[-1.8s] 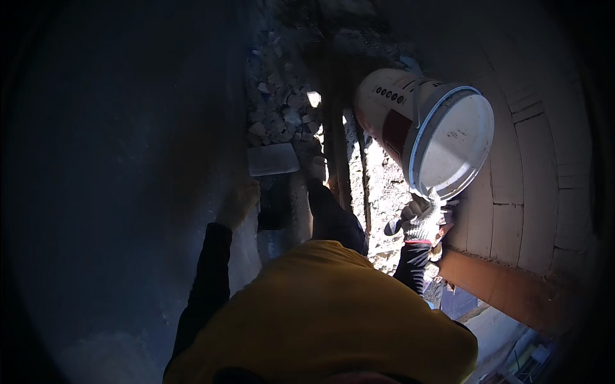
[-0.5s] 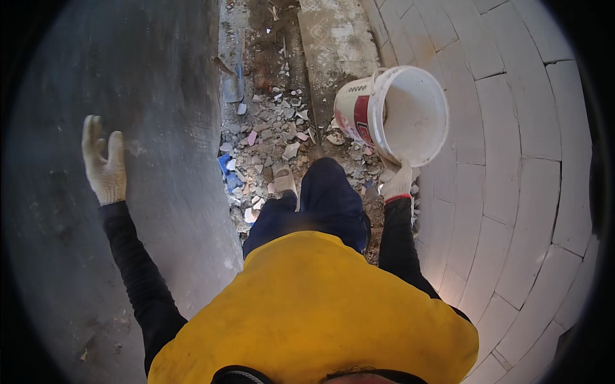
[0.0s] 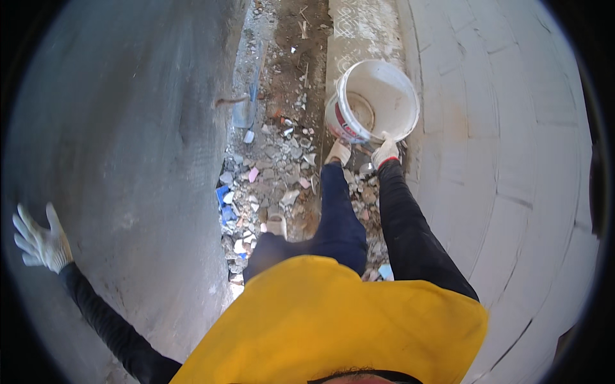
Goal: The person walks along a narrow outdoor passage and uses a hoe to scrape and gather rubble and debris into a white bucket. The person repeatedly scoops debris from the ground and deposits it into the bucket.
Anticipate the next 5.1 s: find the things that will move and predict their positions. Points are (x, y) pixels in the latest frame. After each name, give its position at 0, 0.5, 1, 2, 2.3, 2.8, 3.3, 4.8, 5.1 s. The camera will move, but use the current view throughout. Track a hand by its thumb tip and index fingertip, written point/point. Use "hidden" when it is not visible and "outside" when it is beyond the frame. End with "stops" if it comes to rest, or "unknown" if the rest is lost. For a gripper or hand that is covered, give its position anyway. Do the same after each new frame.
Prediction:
white plastic bucket with red label: (372, 103) (364, 105) (367, 86) stops
short white pipe piece: hidden hidden (405, 118) hidden hidden hidden outside hidden hidden
right hand: (384, 129)/(378, 133) (371, 121)/(367, 126) (405, 103)/(394, 110) (444, 16)/(439, 22) (455, 22)/(450, 27) outside outside outside outside

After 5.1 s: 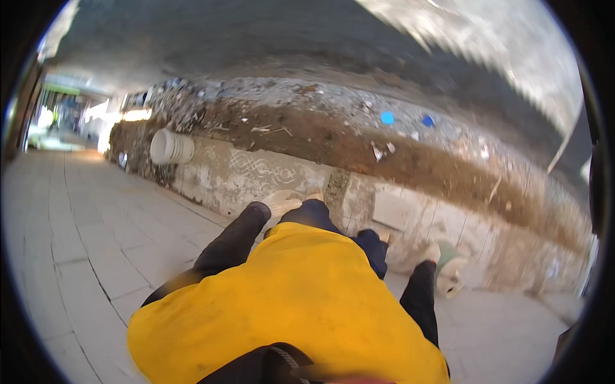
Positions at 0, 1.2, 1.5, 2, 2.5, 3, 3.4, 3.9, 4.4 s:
left hand: (295, 205)/(293, 197) (208, 220)/(213, 218) (207, 203)/(213, 204) (147, 200)/(150, 201) (164, 198)/(165, 200) (139, 186)/(145, 190) (156, 194)/(157, 195) (128, 172)/(134, 175) (125, 166)/(127, 176)
right hand: (430, 238)/(424, 234) (238, 88)/(244, 90) (211, 104)/(217, 105) (206, 105)/(212, 106) (171, 99)/(176, 100) (179, 102)/(185, 103) (168, 103)/(174, 104) (158, 107)/(168, 101) (149, 115)/(154, 117)

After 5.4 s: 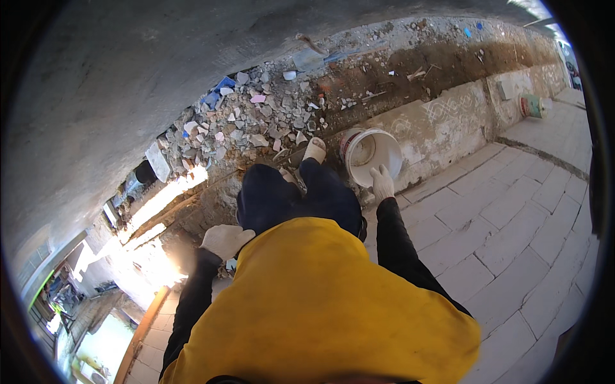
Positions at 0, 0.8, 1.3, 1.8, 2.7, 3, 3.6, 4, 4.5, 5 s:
hoe with wooden handle: (310, 50) (310, 52) (282, 117) (314, 126) (267, 141) (276, 152) (290, 145) (254, 157) (265, 156) (302, 166)
left hand: (247, 241)/(244, 240) (322, 37)/(311, 34) (263, 141)/(260, 127) (278, 138)/(276, 135) (239, 167)/(235, 172) (233, 190)/(227, 190) (254, 160)/(246, 164) (229, 171)/(223, 178) (236, 151)/(243, 162) (271, 162)/(279, 186)
right hand: (373, 166)/(381, 165) (290, 144)/(293, 142) (294, 82)/(290, 88) (327, 95)/(327, 97) (267, 119)/(267, 123) (272, 134)/(272, 136) (295, 129)/(295, 131) (261, 142)/(259, 146) (270, 131)/(270, 134) (311, 123)/(311, 129)

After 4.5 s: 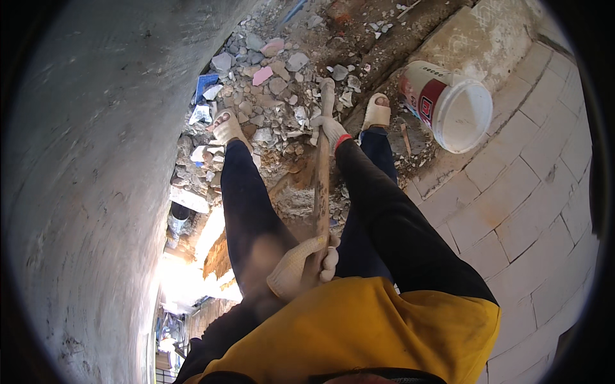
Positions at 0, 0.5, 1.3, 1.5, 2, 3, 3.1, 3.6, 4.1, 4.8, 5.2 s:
hoe with wooden handle: (324, 158) (415, 208) (441, 170) (447, 158) (375, 95) (305, 162) (300, 161) (296, 180) (365, 187) (446, 188) (437, 132)
left hand: (318, 240)/(335, 245) (424, 316)/(430, 316) (349, 225)/(347, 206) (344, 185)/(335, 178) (351, 168)/(337, 170) (298, 247)/(290, 249) (298, 248)/(290, 250) (305, 265)/(306, 263) (367, 284)/(376, 289) (333, 257)/(339, 231) (351, 204)/(345, 195)
right hand: (312, 121)/(314, 124) (393, 114)/(399, 127) (460, 144)/(458, 148) (463, 137)/(462, 140) (375, 70)/(378, 73) (298, 146)/(297, 148) (293, 146)/(294, 148) (285, 158)/(286, 162) (349, 120)/(352, 125) (469, 155)/(466, 154) (447, 110)/(443, 114)

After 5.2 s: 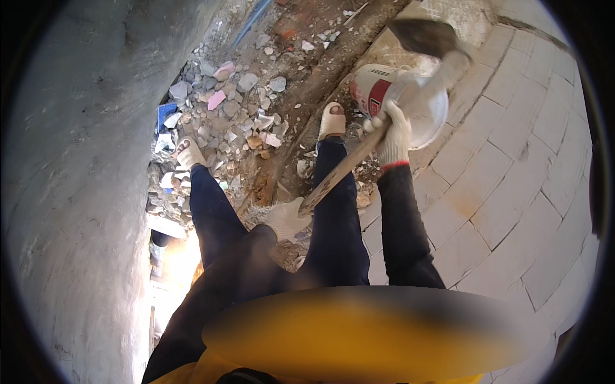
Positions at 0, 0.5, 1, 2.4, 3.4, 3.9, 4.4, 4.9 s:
hoe with wooden handle: (381, 131) (285, 115) (267, 168) (434, 256) (342, 105) (287, 139) (267, 157) (246, 186)
left hand: (305, 215)/(300, 207) (271, 198)/(262, 199) (260, 245)/(251, 245) (423, 380)/(417, 379) (312, 196)/(302, 193) (275, 219)/(263, 219) (268, 230)/(262, 236) (253, 267)/(248, 271)
right hand: (388, 106)/(385, 110) (279, 102)/(281, 104) (265, 156)/(264, 158) (421, 163)/(420, 170) (340, 84)/(343, 88) (283, 125)/(285, 126) (265, 142)/(267, 144) (241, 174)/(243, 176)

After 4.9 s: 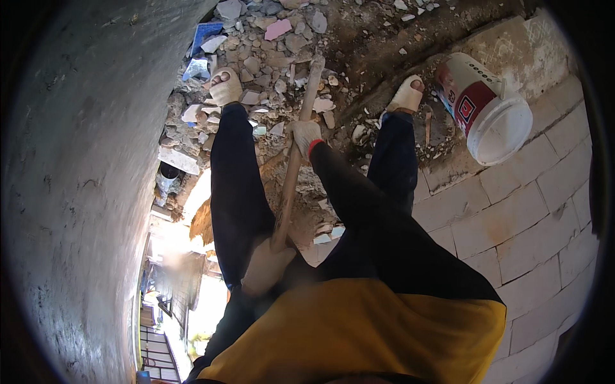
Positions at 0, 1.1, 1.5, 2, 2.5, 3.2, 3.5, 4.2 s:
hoe with wooden handle: (299, 146) (456, 274) (489, 315) (477, 160) (293, 29) (285, 95) (313, 113) (499, 316)
left hand: (294, 253)/(285, 253) (436, 377)/(436, 373) outside (350, 210)/(345, 191) (276, 126)/(266, 121) (288, 220)/(287, 221) (312, 240)/(337, 235) outside
right hand: (289, 125)/(291, 127) (456, 141)/(460, 155) (533, 226)/(527, 226) (488, 136)/(487, 145) (292, 3)/(293, 7) (280, 73)/(280, 74) (299, 57)/(302, 61) (526, 211)/(520, 213)

